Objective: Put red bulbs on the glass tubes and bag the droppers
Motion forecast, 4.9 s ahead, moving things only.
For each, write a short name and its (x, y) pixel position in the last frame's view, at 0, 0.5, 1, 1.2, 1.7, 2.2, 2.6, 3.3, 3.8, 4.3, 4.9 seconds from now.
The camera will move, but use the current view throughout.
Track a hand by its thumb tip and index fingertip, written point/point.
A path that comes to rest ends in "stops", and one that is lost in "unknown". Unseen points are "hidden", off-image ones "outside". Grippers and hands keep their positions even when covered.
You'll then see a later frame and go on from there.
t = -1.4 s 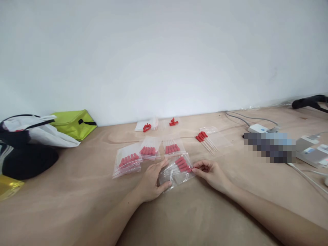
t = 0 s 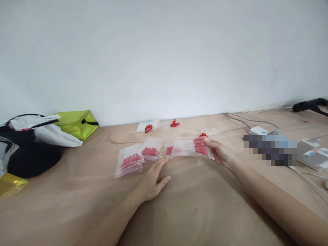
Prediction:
clear zip bag of droppers: (193, 148) (183, 146) stops
clear zip bag: (217, 137) (217, 137) (216, 137) (217, 134) (181, 184) (180, 186) (176, 177) (175, 176) (175, 177) (173, 175) (171, 177)
glass dropper with red bulb: hidden hidden hidden (212, 140) (212, 140) (211, 138) (220, 134) (202, 157) (201, 159) (190, 167) (184, 173)
left hand: (168, 177)/(168, 160) (168, 179)/(170, 163) (168, 179)/(170, 164) (168, 179)/(170, 165) (165, 175)/(168, 162) (183, 204)/(180, 174) (178, 185)/(172, 170) (177, 189)/(178, 169) (176, 189)/(177, 170) (177, 188)/(177, 168) (176, 186)/(177, 167)
right hand: (203, 142)/(202, 142) (194, 143)/(199, 149) (218, 139)/(221, 140) (218, 130)/(219, 131) (178, 168)/(177, 167) (215, 138)/(216, 135) (215, 137)/(224, 127) (201, 154)/(207, 145) (200, 155)/(205, 148) (195, 167)/(197, 165) (190, 174)/(191, 172)

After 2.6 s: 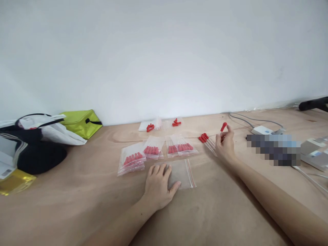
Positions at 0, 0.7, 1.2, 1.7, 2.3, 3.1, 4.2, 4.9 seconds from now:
clear zip bag: (177, 175) (177, 175) (177, 175) (175, 173) (173, 175) (184, 174) stops
glass dropper with red bulb: (222, 133) (204, 156) (203, 158) (191, 166) (185, 171) (183, 175) stops
glass dropper with red bulb: hidden hidden hidden (211, 143) (211, 143) (210, 140) (206, 155) (200, 160)
left hand: (179, 183)/(174, 169) (178, 187)/(180, 168) (178, 187)/(179, 168) (178, 186)/(179, 167) (178, 184)/(179, 166) (171, 184)/(172, 180) (172, 188)/(178, 170) (171, 188)/(177, 169)
right hand: (217, 136)/(226, 127) (203, 153)/(209, 144) (202, 154)/(207, 147) (197, 165)/(198, 164) (192, 172)/(193, 171) (207, 143)/(209, 141) (206, 151)/(212, 145) (201, 156)/(204, 154)

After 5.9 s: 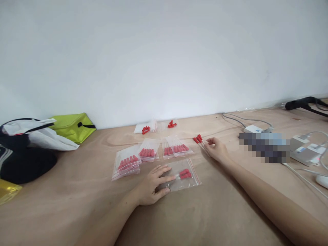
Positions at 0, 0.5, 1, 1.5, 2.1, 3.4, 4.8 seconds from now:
glass dropper with red bulb: (204, 143) (211, 137) (205, 154) (208, 154) (197, 159) hidden hidden
glass dropper with red bulb: hidden (205, 145) (205, 145) (205, 145) (205, 145) (210, 139) (189, 168)
left hand: (167, 190)/(176, 178) (167, 190)/(177, 176) (167, 190)/(176, 172) (167, 190)/(177, 177) (168, 191)/(177, 175) (167, 188)/(174, 176) (167, 182)/(176, 174)
right hand: (204, 145)/(206, 143) (211, 144)/(215, 134) (199, 156)/(209, 144) (207, 149)/(212, 147) (199, 157)/(198, 154) (205, 140)/(207, 135) (195, 165)/(197, 162)

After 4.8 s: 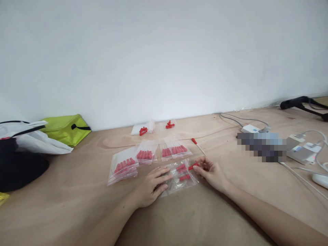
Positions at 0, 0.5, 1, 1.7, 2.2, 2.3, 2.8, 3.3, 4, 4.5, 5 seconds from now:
clear zip bag of droppers: (178, 148) (178, 148) (178, 148) (178, 148) (178, 148) (178, 148) (178, 148) (178, 148) (178, 148) (179, 148) (187, 146)
clear zip bag of droppers: (167, 150) (167, 150) (167, 150) (167, 150) (167, 150) (167, 150) (167, 150) (167, 150) (167, 150) (167, 150) (177, 146)
glass dropper with red bulb: (198, 146) (198, 146) (198, 145) (203, 160) (202, 161) (202, 161) (201, 162) (184, 174) hidden hidden hidden
left hand: (165, 185)/(174, 177) (164, 185)/(176, 178) (165, 186)/(176, 181) (166, 186)/(176, 180) (166, 186)/(176, 180) (165, 186)/(176, 180) (166, 186)/(175, 175) (166, 186)/(174, 174) (163, 187)/(175, 176) (174, 187)/(180, 177) (176, 186)/(178, 173)
right hand: (194, 167)/(195, 164) (189, 172)/(187, 174) (197, 144)/(198, 139) (202, 156)/(208, 150) (202, 157)/(208, 152) (202, 157)/(208, 152) (203, 160)/(207, 156) (191, 173)/(194, 173) (192, 168)/(194, 166) (186, 158)/(174, 148) (190, 158)/(179, 154)

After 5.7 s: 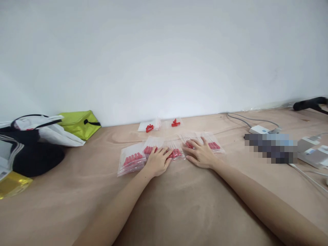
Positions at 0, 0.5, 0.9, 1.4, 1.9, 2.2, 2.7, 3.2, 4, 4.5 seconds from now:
left hand: (171, 158)/(174, 151) (168, 161)/(171, 157) (168, 158)/(170, 156) (167, 157)/(169, 157) (165, 157)/(168, 158) (164, 156)/(167, 157) (176, 155)/(177, 156) (176, 155)/(178, 155) (175, 155)/(177, 156) (170, 152)/(171, 153)
right hand: (189, 155)/(184, 148) (183, 158)/(180, 157) (186, 155)/(185, 156) (186, 153)/(185, 155) (187, 153)/(185, 155) (187, 154)/(184, 155) (183, 153)/(183, 156) (180, 154)/(178, 155) (182, 152)/(178, 154) (186, 151)/(181, 153)

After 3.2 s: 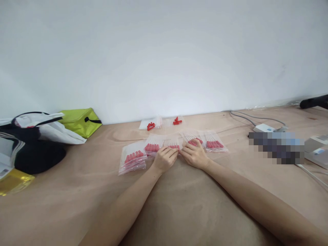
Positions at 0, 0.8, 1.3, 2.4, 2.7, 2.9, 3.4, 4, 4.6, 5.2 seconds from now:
left hand: (178, 153)/(179, 154) (177, 154)/(179, 154) (171, 150)/(172, 151) (182, 153)/(182, 145) (186, 147)/(187, 150) (184, 147)/(184, 149) (184, 147)/(184, 150) (185, 147)/(184, 150) (182, 147)/(185, 149) (187, 152)/(186, 143)
right hand: (182, 152)/(180, 153) (183, 151)/(180, 153) (187, 149)/(182, 151) (194, 145)/(192, 148) (191, 149)/(189, 148) (197, 149)/(196, 148) (201, 146)/(200, 148) (187, 146)/(189, 149) (193, 143)/(192, 146) (203, 149)/(204, 143)

